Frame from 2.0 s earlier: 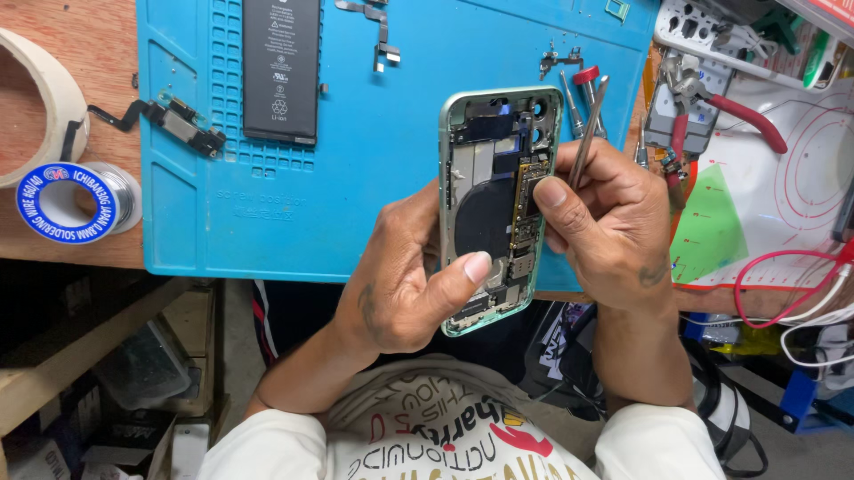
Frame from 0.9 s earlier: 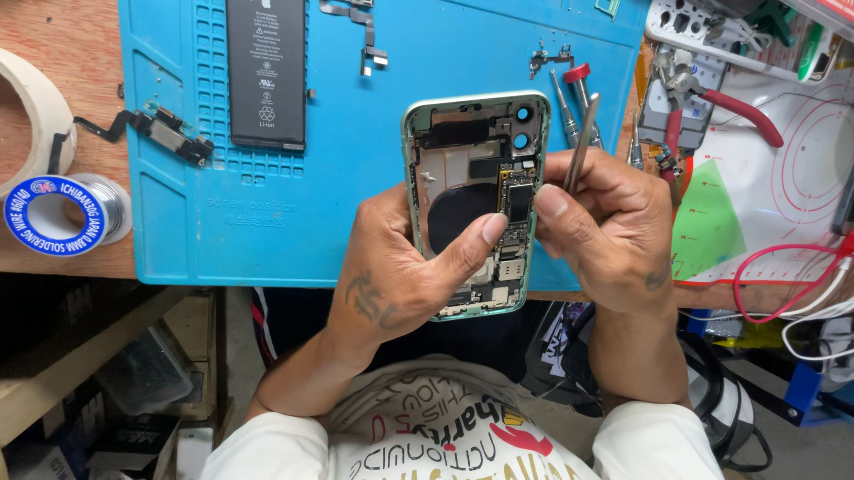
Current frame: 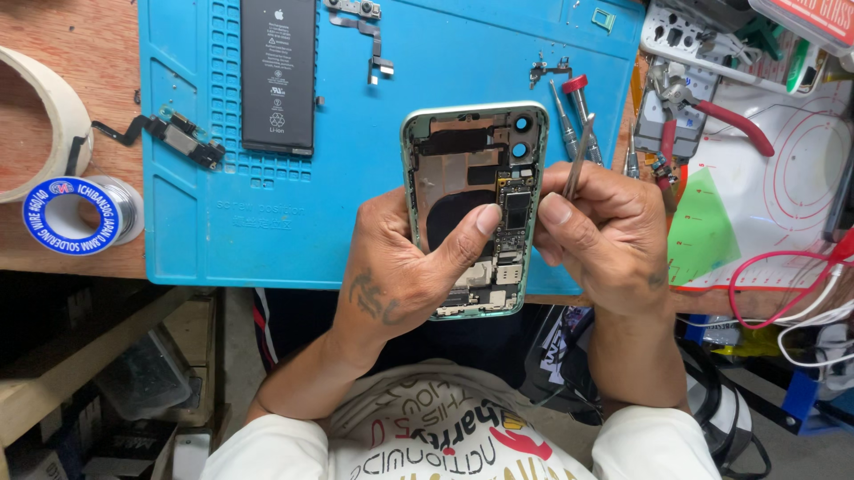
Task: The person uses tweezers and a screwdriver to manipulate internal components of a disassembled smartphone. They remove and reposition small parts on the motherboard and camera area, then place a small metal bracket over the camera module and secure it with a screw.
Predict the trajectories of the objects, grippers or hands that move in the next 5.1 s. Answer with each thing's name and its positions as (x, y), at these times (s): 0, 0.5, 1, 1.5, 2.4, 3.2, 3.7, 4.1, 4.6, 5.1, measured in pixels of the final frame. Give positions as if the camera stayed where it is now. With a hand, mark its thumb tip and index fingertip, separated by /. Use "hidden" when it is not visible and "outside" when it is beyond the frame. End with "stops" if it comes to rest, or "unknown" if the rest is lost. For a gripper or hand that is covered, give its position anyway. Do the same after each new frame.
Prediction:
opened mint-green smartphone chassis: (474, 209) (478, 209) (493, 229) (485, 229) (490, 274) (487, 276) (493, 280) (485, 289) (477, 296) (479, 258)
metal tweezers: (572, 177) (567, 176) (567, 176) (569, 178) (561, 203) (559, 191) (556, 202) (559, 201) (556, 206) (568, 176)
left hand: (493, 216)/(501, 197) (495, 219)/(502, 190) (462, 269)/(498, 189) (445, 258)/(491, 198) (516, 388)/(527, 196) (490, 345)/(514, 216) (497, 353)/(520, 233) (485, 352)/(516, 232) (450, 322)/(501, 232) (444, 248)/(453, 289)
right hand: (557, 203)/(537, 184) (532, 202)/(535, 200) (539, 200)/(530, 191) (538, 209)/(532, 197) (532, 242)/(523, 223) (519, 249)/(523, 177) (499, 258)/(517, 200) (528, 233)/(519, 206) (525, 237)/(518, 217) (537, 218)/(529, 204)

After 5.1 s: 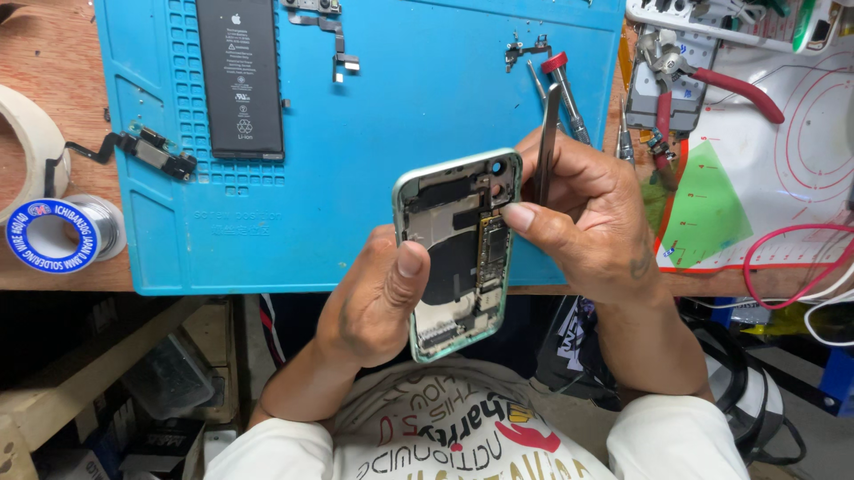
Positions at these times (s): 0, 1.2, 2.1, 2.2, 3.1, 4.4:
opened mint-green smartphone chassis: (458, 253) (462, 248) (447, 240) (445, 240) (442, 241) (460, 240)
left hand: (414, 246)/(437, 286) (428, 251)/(449, 276) (478, 232)/(487, 212) (475, 231)/(484, 217) (459, 228)/(472, 220) (471, 237)/(477, 225)
right hand: (514, 208)/(507, 195) (516, 218)/(511, 199) (508, 232)/(498, 195) (504, 233)/(494, 196) (495, 229)/(488, 195) (486, 227)/(500, 205)

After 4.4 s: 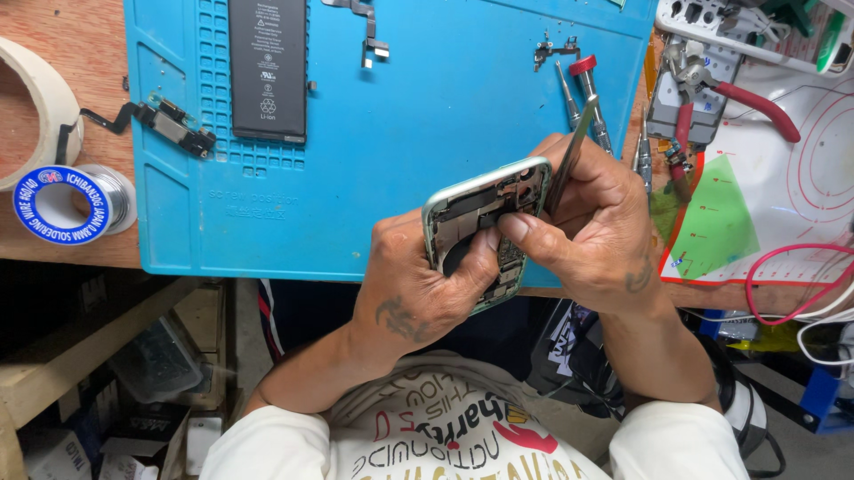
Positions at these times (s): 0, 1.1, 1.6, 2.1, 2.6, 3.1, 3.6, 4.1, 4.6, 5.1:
opened mint-green smartphone chassis: (484, 237) (465, 228) (474, 236) (474, 236) (469, 236) (470, 232) (475, 238) (473, 236) (465, 219) (460, 215)
metal tweezers: (567, 163) (706, 205) (679, 242) (650, 242) (626, 240) (627, 241) (632, 226) (634, 227) (608, 238) (607, 218)
left hand: (496, 234)/(501, 223) (468, 216)/(489, 201) (476, 224)/(494, 209) (481, 225)/(495, 213) (473, 223)/(489, 218) (477, 223)/(495, 202) (479, 226)/(493, 219) (481, 222)/(495, 207) (482, 211)/(496, 195) (472, 204)/(486, 184)
right hand: (513, 225)/(527, 204) (680, 224)/(656, 176) (628, 246)/(658, 208) (593, 235)/(623, 210) (594, 226)/(624, 214) (594, 221)/(630, 215) (612, 215)/(630, 204) (625, 221)/(634, 210) (570, 210)/(557, 196) (559, 221)/(573, 178)

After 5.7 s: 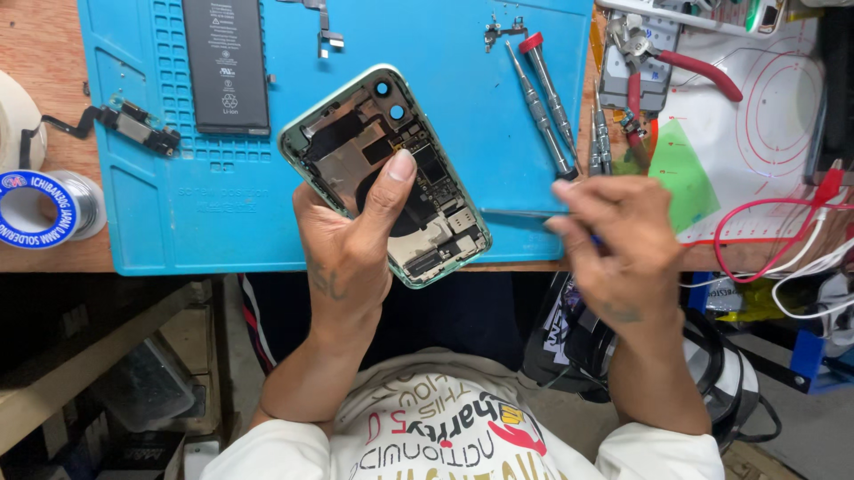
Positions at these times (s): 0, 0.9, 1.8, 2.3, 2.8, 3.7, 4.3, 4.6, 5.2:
opened mint-green smartphone chassis: (386, 176) (359, 181) (370, 182) (370, 177) stops
metal tweezers: (536, 216) (471, 225) stops
silver precision screwdriver with black cap: (539, 113) (532, 125) (512, 224) (507, 218) stops
left hand: (402, 162)/(406, 152) (354, 162)/(373, 121) (380, 164)/(387, 113) (383, 157)/(392, 109) (386, 157)/(402, 119) (384, 156)/(404, 123) (385, 156)/(397, 112) stops
right hand: (555, 219)/(563, 185) (545, 158)/(546, 128) (524, 224)/(513, 201) (516, 220)/(502, 196) (508, 228)/(489, 205) (511, 222)/(495, 202) (486, 221)/(504, 197) (482, 228)/(505, 155) (496, 223)/(497, 198)

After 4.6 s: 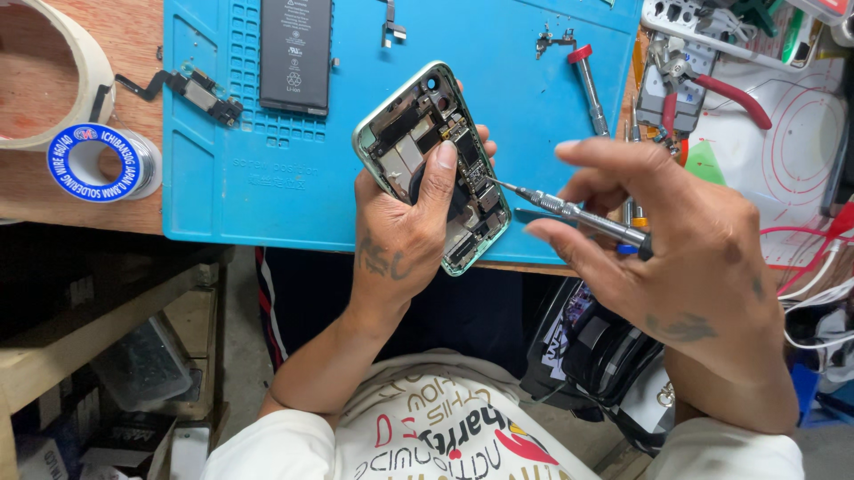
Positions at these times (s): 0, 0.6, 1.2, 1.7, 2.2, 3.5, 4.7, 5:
opened mint-green smartphone chassis: (432, 168) (433, 169) (441, 173) (444, 177) (451, 179) (456, 187) stops
silver precision screwdriver with black cap: (571, 212) (570, 216) (611, 178) (563, 166) (574, 135) stops
left hand: (449, 147)/(459, 105) (452, 148)/(463, 108) (463, 157)/(469, 110) (445, 194)/(475, 129) (454, 188)/(481, 126) (458, 194)/(482, 123) (488, 163)/(502, 136) (489, 166)/(501, 137)
right hand: (542, 224)/(578, 155) (554, 220)/(564, 196) (598, 188)/(627, 170) (557, 180)/(574, 163) (474, 165)/(494, 134) (475, 185)/(468, 144) (505, 206)/(556, 149) (584, 184)/(607, 168)

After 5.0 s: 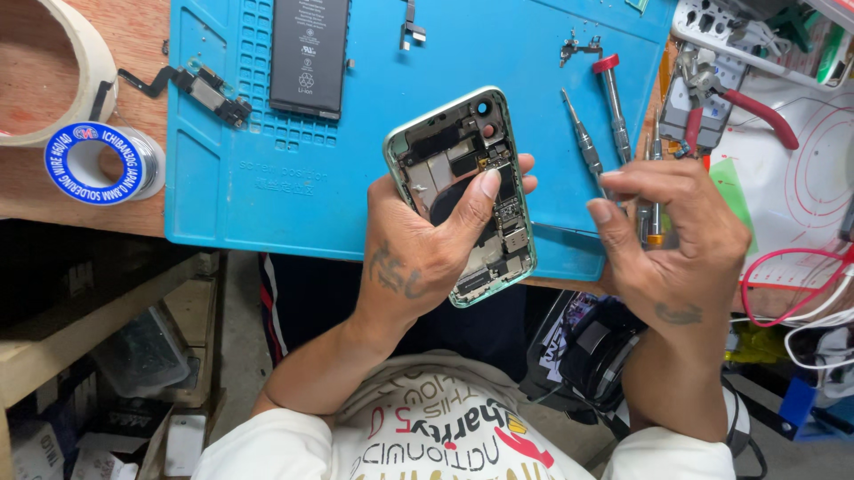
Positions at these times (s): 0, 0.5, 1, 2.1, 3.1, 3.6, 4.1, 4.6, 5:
silver precision screwdriver with black cap: (590, 153) (590, 153) (595, 159) (579, 247) (575, 256) (575, 253) (575, 254) (596, 201) (583, 200)
left hand: (495, 177)/(508, 145) (497, 172)/(505, 139) (495, 174)/(505, 143) (489, 173)/(500, 138) (484, 172)/(496, 141) (483, 169)/(494, 138) (481, 169)/(490, 138) (490, 171)/(505, 143) (501, 172)/(510, 140)
right hand: (592, 197)/(618, 183) (602, 187)/(623, 167) (591, 170)/(611, 169) (573, 261)/(580, 236) (562, 240)/(608, 206) (567, 249)/(602, 215) (565, 256)/(587, 242) (594, 212)/(618, 197) (575, 211)/(592, 194)

